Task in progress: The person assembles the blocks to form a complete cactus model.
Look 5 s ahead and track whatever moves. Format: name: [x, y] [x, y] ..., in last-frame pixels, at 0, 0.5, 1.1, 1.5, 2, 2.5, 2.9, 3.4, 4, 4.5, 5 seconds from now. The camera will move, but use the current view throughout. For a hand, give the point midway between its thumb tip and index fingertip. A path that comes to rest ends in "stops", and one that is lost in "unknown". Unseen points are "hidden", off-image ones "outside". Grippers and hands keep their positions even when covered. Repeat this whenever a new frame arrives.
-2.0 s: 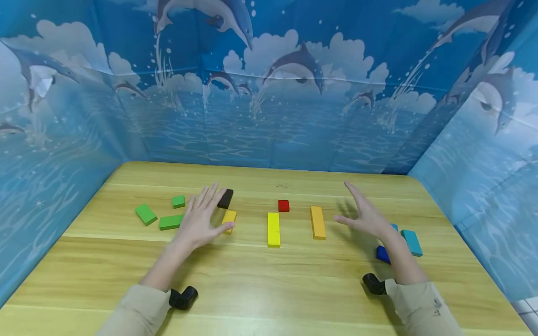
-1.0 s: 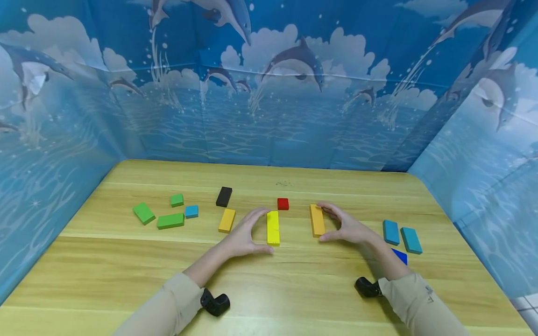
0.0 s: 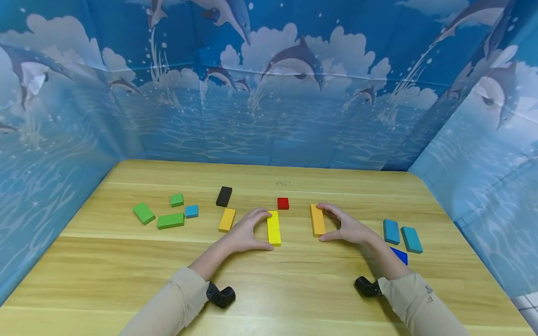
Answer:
long yellow block: [274, 228] [279, 238] [285, 275] [285, 287] [286, 295] [286, 299] stops
long orange block: [318, 220] [318, 220] [318, 220] [318, 220] [318, 220] [318, 220] [318, 219] [306, 227] [289, 242] [287, 244] [287, 246]
left hand: [281, 231] [286, 241] [293, 278] [294, 291] [294, 299] [294, 304] [294, 305] [294, 306] [294, 306] [295, 297] [294, 290]

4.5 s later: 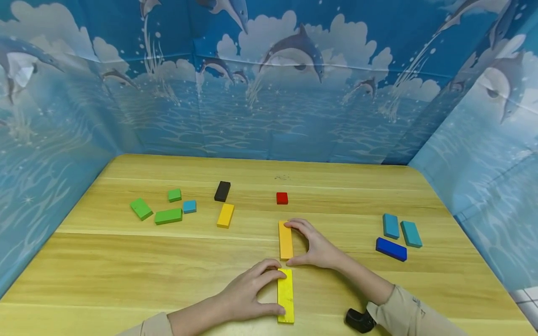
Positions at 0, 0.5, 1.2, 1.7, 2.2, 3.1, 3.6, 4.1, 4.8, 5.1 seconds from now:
small red square block: [282, 198] [282, 198] [282, 198] [282, 198] [282, 198] [282, 198] [282, 198] [282, 198] [283, 210] [285, 217]
left hand: [294, 293] [293, 286] [293, 286] [293, 282] [292, 263] stops
right hand: [292, 244] [294, 237] [293, 244] [293, 244] [293, 244] [299, 198] [293, 195] [292, 198] [293, 211] [295, 217]

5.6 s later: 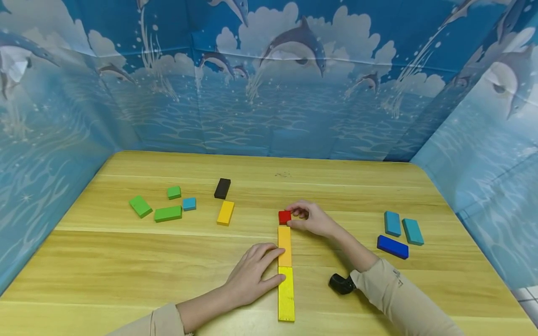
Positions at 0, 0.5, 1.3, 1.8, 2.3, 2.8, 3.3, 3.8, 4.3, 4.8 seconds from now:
right hand: [295, 216] [295, 216] [294, 218] [294, 219] [308, 209] [357, 212] [387, 226] [408, 240] [409, 246] [408, 249]

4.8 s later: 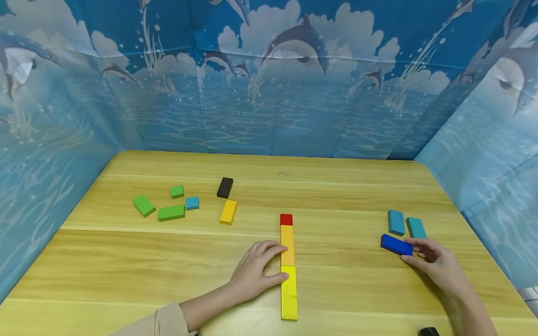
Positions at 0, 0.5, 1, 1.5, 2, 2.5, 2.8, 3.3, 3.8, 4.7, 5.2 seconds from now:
dark blue block: [397, 245] [386, 240] [342, 235] [314, 239] [307, 239] stops
right hand: [412, 248] [401, 243] [356, 237] [328, 239] [321, 240] [320, 240] [321, 240] [372, 216] [421, 221] [431, 231] [431, 230]

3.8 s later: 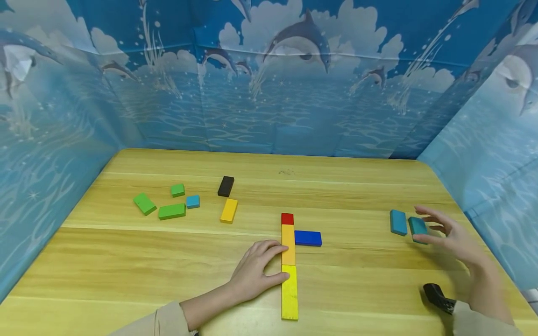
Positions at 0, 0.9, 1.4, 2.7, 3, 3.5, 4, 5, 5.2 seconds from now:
teal rectangular block: [419, 230] [419, 230] [418, 231] [361, 210] [338, 212] [321, 216] [319, 218] stops
right hand: [423, 221] [434, 231] [433, 230] [374, 212] [350, 213] [333, 216] [330, 219] stops

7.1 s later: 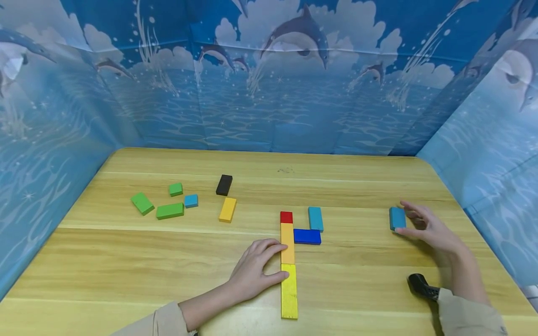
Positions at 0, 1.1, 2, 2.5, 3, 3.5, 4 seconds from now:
light blue rectangular block: [398, 218] [390, 212] [323, 191] [312, 192] stops
right hand: [407, 215] [401, 212] [332, 191] [322, 192] [323, 188] [322, 191] [322, 192]

